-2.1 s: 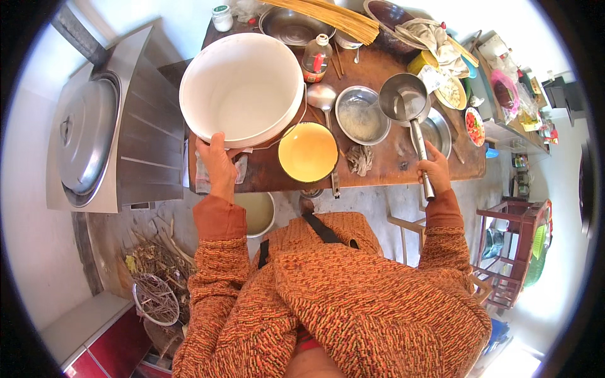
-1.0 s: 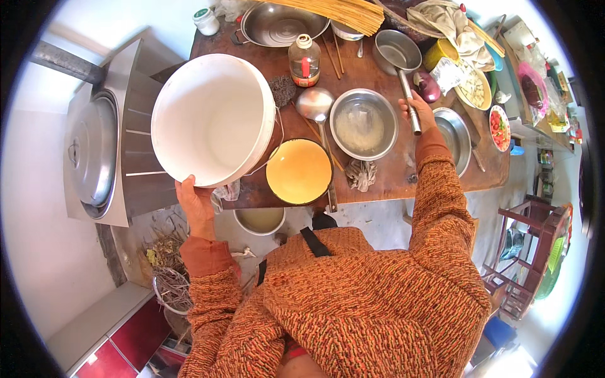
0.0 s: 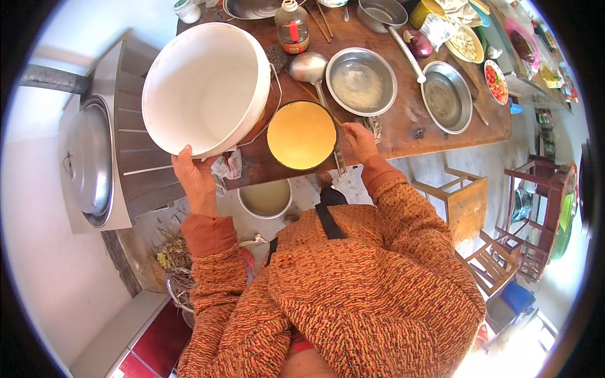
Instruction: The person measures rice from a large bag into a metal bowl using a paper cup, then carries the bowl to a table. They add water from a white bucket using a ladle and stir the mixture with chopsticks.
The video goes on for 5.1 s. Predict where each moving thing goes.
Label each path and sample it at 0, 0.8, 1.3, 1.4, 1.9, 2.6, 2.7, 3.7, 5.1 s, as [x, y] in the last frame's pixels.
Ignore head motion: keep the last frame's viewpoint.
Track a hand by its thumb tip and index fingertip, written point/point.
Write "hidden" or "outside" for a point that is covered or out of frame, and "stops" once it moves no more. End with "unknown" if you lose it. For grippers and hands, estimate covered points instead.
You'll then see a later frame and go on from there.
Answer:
pair of wooden chopsticks: [330, 112] [334, 111] [357, 133] [368, 142] [366, 141] [383, 147] [386, 146] [377, 110] [389, 97]
right hand: [348, 135]/[345, 125] [347, 125]/[350, 125] [387, 148]/[390, 148] [401, 151]/[403, 151] [393, 122]/[398, 120] [392, 131]/[387, 133] [397, 129]/[392, 131] [381, 111]/[378, 107] [390, 99]/[386, 92]

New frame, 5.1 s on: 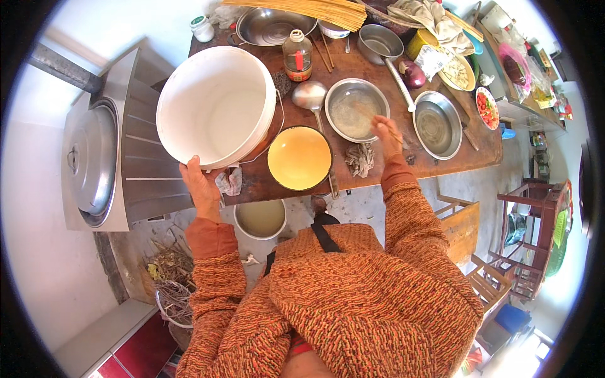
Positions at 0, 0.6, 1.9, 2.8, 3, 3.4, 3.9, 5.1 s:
pair of wooden chopsticks: [380, 124] [385, 135] [395, 137] [380, 128] [364, 139] [389, 140] [371, 144] [395, 142]
right hand: [382, 126]/[379, 120] [389, 133]/[383, 129] [392, 140]/[389, 134] [380, 134]/[377, 128] [367, 143]/[364, 137] [390, 143]/[386, 136] [376, 145]/[372, 139] [390, 145]/[386, 140]

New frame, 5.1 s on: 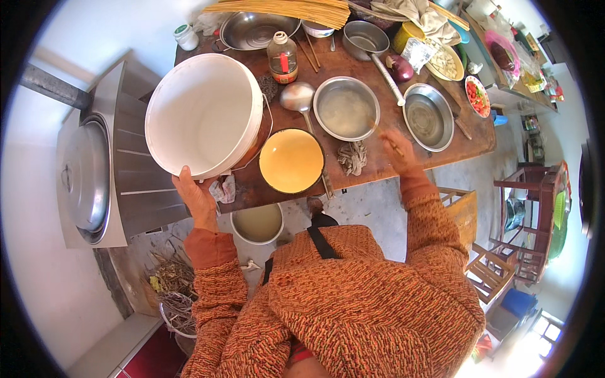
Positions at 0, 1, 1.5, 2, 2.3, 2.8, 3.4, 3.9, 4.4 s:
pair of wooden chopsticks: [388, 139] [364, 131] [372, 125] [375, 122] [356, 133] [369, 127] [370, 141] [378, 137] [386, 134]
right hand: [383, 141]/[379, 137] [367, 138]/[364, 135] [372, 133]/[369, 130] [376, 130]/[372, 127] [361, 141]/[357, 138] [371, 136]/[368, 131] [374, 148]/[370, 142] [380, 140]/[376, 137] [383, 142]/[380, 136]

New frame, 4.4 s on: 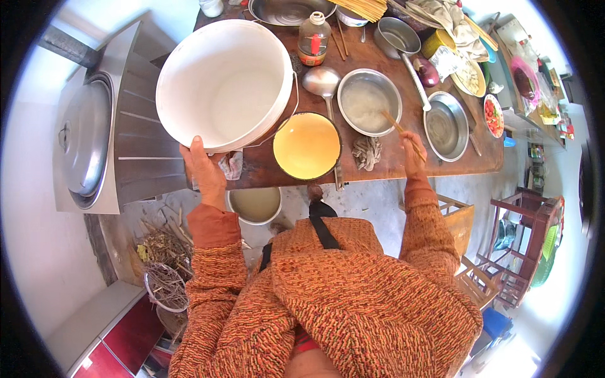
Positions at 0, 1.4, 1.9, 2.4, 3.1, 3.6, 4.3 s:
pair of wooden chopsticks: [405, 135] [393, 126] [379, 147] [388, 145] [399, 156] [412, 122] [411, 135]
right hand: [400, 142]/[398, 136] [390, 134]/[389, 130] [378, 151]/[376, 146] [382, 149]/[380, 143] [410, 170]/[408, 164] [415, 147]/[413, 143] [411, 139]/[406, 137]

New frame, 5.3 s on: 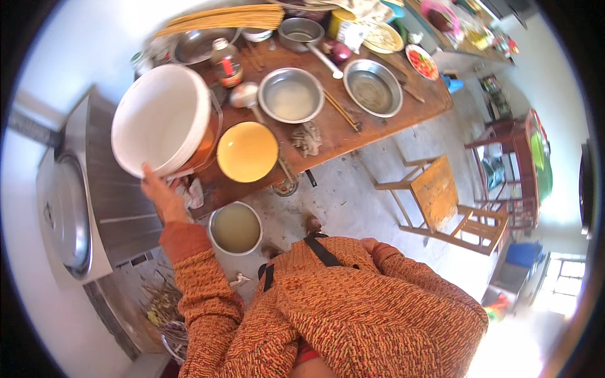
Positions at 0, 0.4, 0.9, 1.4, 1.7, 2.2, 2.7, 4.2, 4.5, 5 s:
yellow wooden chair: [444, 200] [444, 200] [444, 200] [445, 206] [436, 205] [441, 210] [440, 206] [441, 256] stops
left hand: [146, 166]/[148, 165] [224, 249]/[222, 247] [260, 266]/[261, 268] [276, 238]/[276, 241] [291, 244]/[288, 245] [333, 207]/[330, 208] [358, 187]/[356, 188] [426, 127]/[428, 114] [430, 124]/[430, 104] [423, 107]/[435, 101]
right hand: [354, 245]/[354, 246] [366, 266]/[364, 266] [378, 283]/[376, 279] [486, 244]/[497, 244] [479, 238]/[488, 239] [483, 241]/[483, 241] [484, 237]/[483, 238] [482, 266]/[490, 268] [455, 235]/[453, 235] [456, 212]/[457, 217]

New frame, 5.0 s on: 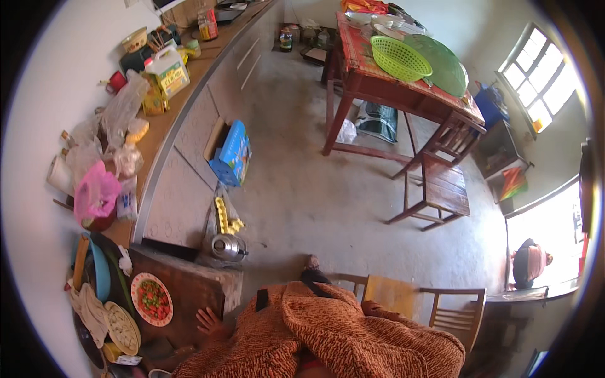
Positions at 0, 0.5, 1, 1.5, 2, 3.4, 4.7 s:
left hand: [212, 312]/[206, 308] [219, 283]/[205, 278] [244, 176]/[240, 174] [235, 151]/[232, 154] [260, 92]/[257, 94] [265, 18]/[261, 14] [261, 26]/[254, 19]
right hand: [370, 303]/[376, 304] [361, 254]/[366, 256] [364, 199]/[367, 203] [330, 139]/[331, 142] [322, 100]/[322, 102] [315, 51]/[315, 52] [304, 45]/[305, 49]

